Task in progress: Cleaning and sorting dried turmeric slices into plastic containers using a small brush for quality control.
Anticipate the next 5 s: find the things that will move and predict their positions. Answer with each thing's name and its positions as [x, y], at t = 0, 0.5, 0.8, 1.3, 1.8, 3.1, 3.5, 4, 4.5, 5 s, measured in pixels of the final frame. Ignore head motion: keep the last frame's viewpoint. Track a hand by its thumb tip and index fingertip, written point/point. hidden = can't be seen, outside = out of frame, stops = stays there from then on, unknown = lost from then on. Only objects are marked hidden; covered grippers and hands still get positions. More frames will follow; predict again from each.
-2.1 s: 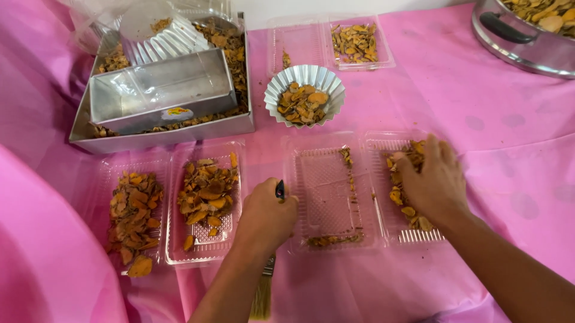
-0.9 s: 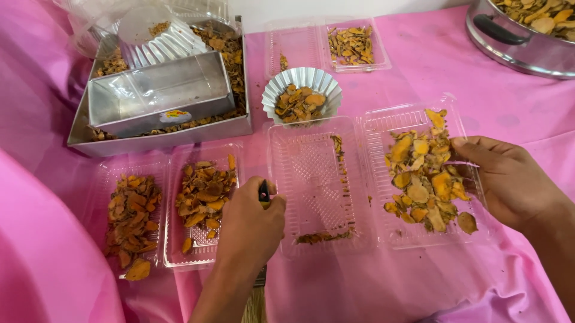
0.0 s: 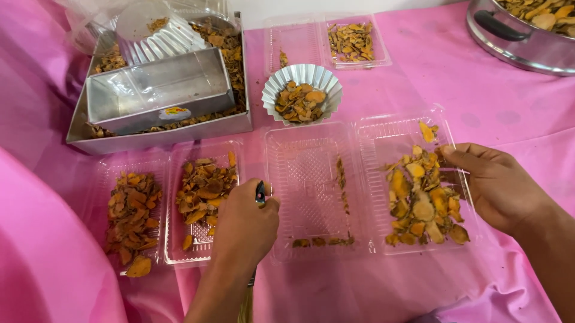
open clear clamshell container with turmeric slices: [365, 187] [360, 189] [362, 188] [359, 188] [361, 188] [359, 190] [357, 192] [360, 191] [357, 199] [357, 199]
left hand: [273, 200]/[275, 209] [270, 201]/[271, 211] [272, 202]/[273, 211] [271, 203]/[272, 213] [271, 202]/[273, 208] [269, 199]/[272, 209] [269, 199]/[270, 209] [271, 200]/[272, 208] [277, 212]/[275, 218] [274, 209]/[273, 215]
right hand: [445, 152]/[442, 159] [441, 154]/[436, 159] [443, 154]/[437, 159] [439, 155]/[435, 159] [440, 156]/[437, 161] [440, 161]/[435, 165] [438, 162]/[437, 168] [439, 163]/[435, 166] [399, 177]/[395, 161] [327, 243]/[336, 228]

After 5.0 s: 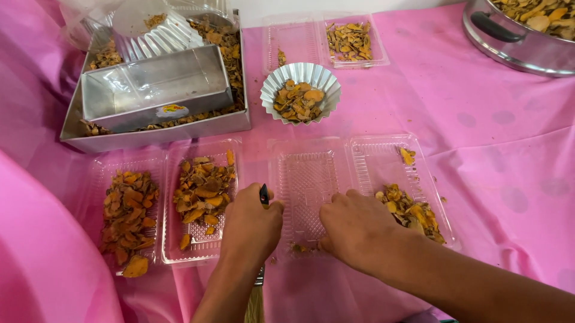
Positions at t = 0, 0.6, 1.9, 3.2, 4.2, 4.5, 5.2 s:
small paintbrush with yellow and black handle: [260, 269] [267, 269] [265, 276] [257, 271] [256, 269] [253, 278] [254, 273]
right hand: [324, 241]/[334, 226] [335, 243]/[333, 252] [319, 124]/[316, 128] [336, 245]/[299, 251] [336, 239]/[336, 245] [312, 187]/[312, 190] [332, 218]/[318, 227]

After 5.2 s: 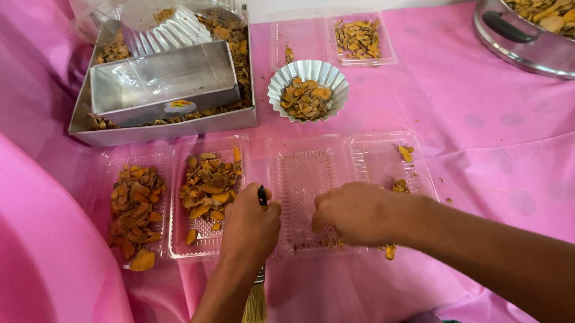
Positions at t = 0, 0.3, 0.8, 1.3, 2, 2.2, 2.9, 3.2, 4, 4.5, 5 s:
small paintbrush with yellow and black handle: [261, 269] [260, 266] [259, 270] [264, 269] [265, 283] [266, 282] [270, 281] [271, 281] [276, 285] [266, 301] [259, 296]
fluted metal tin with turmeric slices: [308, 92] [308, 92] [308, 92] [308, 92] [308, 92] [308, 92] [308, 92] [308, 92] [308, 92] [307, 93] [311, 81]
left hand: [279, 204]/[273, 203] [276, 200]/[272, 212] [265, 200]/[262, 211] [271, 203]/[271, 215] [273, 215]/[274, 227] [278, 214]/[277, 225] [271, 215]/[275, 225] [271, 215]/[275, 226] [273, 216]/[281, 225] [287, 221]/[285, 235] [276, 231]/[281, 238]
right hand: [339, 216]/[324, 225] [360, 239]/[354, 246] [335, 230]/[328, 227] [339, 234]/[334, 237] [328, 108]/[339, 124] [343, 137]/[356, 156] [347, 249]/[337, 246] [342, 249]/[339, 257] [324, 178]/[338, 178] [344, 92]/[356, 97] [344, 100]/[346, 105]

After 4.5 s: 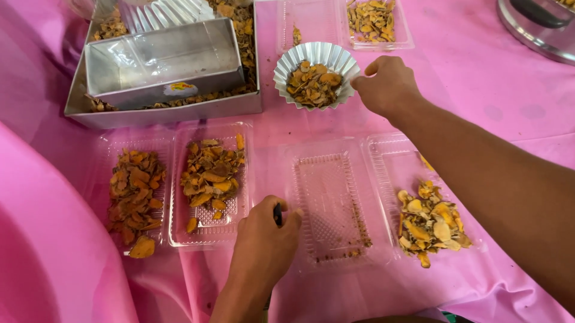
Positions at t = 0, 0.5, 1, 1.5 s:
small paintbrush with yellow and black handle: [269, 294] [261, 289] [253, 275] [218, 142]
fluted metal tin with turmeric slices: [316, 77] [321, 65] [333, 172] [333, 194]
left hand: [291, 213]/[289, 228] [280, 224]/[284, 230] [262, 183]/[272, 203] [163, 104]/[194, 123]
right hand: [355, 78]/[368, 83] [355, 86]/[357, 91] [375, 181]/[377, 184] [380, 201]/[384, 198]

